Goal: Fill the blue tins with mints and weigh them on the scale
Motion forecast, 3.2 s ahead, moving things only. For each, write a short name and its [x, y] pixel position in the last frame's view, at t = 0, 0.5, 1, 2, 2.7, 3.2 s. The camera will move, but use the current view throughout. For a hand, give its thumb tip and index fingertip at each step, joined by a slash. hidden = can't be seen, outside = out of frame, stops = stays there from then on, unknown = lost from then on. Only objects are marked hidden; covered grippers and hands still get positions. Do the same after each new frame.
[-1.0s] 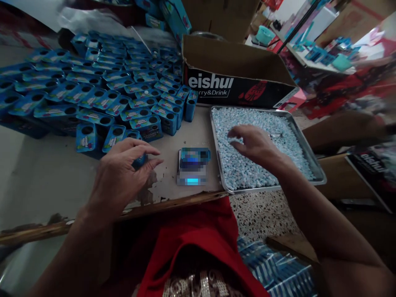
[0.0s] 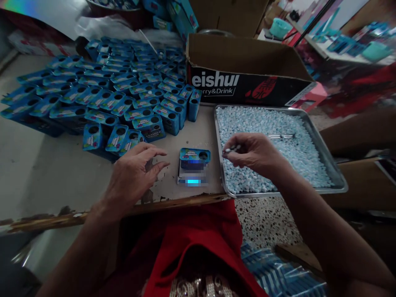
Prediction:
blue mint tin: [194, 158] [193, 159] [193, 158] [195, 158] [195, 158] [215, 149]
left hand: [167, 161]/[166, 155] [162, 164]/[163, 154] [178, 154]/[177, 149] [180, 149]/[180, 141] [176, 156]/[171, 141] [206, 155]/[220, 151]
right hand: [227, 156]/[227, 154] [207, 157]/[197, 156] [202, 154]/[197, 146] [248, 151]/[249, 149] [226, 141]/[231, 138] [239, 141]/[230, 143]

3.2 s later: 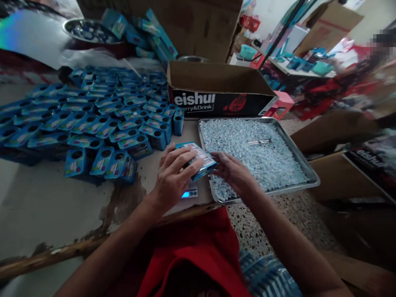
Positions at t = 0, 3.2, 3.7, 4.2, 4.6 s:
blue mint tin: [121, 167] [181, 171] stops
right hand: [219, 151]/[212, 154] [189, 174]/[190, 173] [209, 136]/[206, 135] [219, 145]/[217, 146] [233, 153]/[233, 153]

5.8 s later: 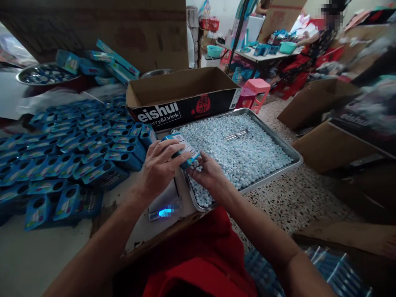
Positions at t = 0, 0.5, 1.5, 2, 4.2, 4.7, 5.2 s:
blue mint tin: [184, 151] [158, 162] [152, 189] [152, 189] hidden hidden hidden
blue mint tin: [126, 158] [126, 158] [126, 158] [126, 158] [157, 177] [149, 189] [151, 191]
left hand: [180, 157]/[191, 155] [165, 170]/[154, 159] [101, 223]/[90, 213] [106, 220]/[98, 210] unknown
right hand: [198, 150]/[192, 148] [195, 159]/[195, 154] unknown

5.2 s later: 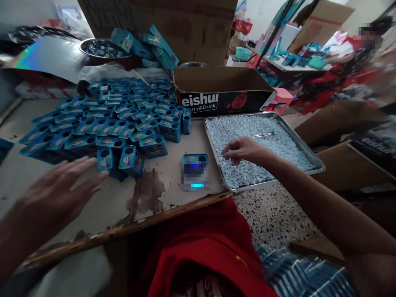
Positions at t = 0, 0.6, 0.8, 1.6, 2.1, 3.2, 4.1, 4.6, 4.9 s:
right hand: [222, 158]/[223, 157] [207, 157]/[203, 157] [207, 154]/[201, 160] [227, 161]/[221, 154] [235, 154]/[236, 153] [217, 133]/[219, 139] [201, 154]/[202, 154] [207, 155]/[198, 163] [207, 153]/[199, 157]

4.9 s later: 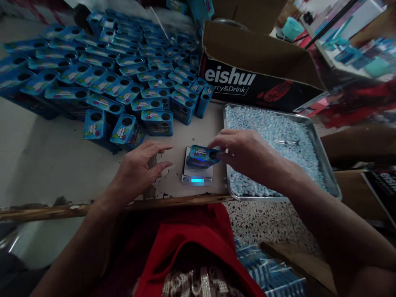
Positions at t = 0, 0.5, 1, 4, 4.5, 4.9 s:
blue mint tin: [157, 122] [157, 122] [157, 122] [157, 122] [157, 122] [206, 156]
left hand: [172, 162]/[172, 147] [182, 161]/[182, 146] [200, 162]/[206, 144] [84, 162]/[91, 146] [138, 165]/[146, 156] [123, 169]/[129, 156]
right hand: [222, 151]/[211, 153] [245, 162]/[241, 162] [242, 152]/[237, 152] [253, 155]/[252, 153] [240, 154]/[238, 153] [224, 155]/[214, 156]

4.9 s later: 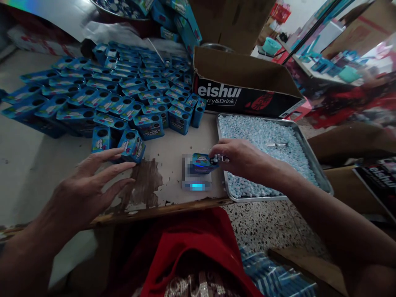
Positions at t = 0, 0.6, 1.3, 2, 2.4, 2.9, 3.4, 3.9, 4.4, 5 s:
blue mint tin: [204, 163] [205, 163] [205, 163] [234, 147] [233, 146] [217, 145] [203, 164] [204, 166] [204, 166] [207, 166]
left hand: [129, 179]/[135, 166] [134, 175]/[141, 163] [179, 170]/[179, 151] [225, 148]/[239, 146] [224, 149]/[237, 147] [219, 152]/[212, 140] [201, 172]/[191, 153] [178, 169]/[171, 151] [200, 166]/[199, 144] [206, 173]/[211, 151]
right hand: [220, 160]/[211, 161] [248, 150]/[249, 146] [231, 152]/[227, 148] [248, 145]/[240, 146] [246, 147]/[239, 147] [242, 159]/[241, 152] [223, 157]/[214, 156] [239, 144]/[235, 138] [261, 160]/[256, 154] [259, 149]/[254, 147]

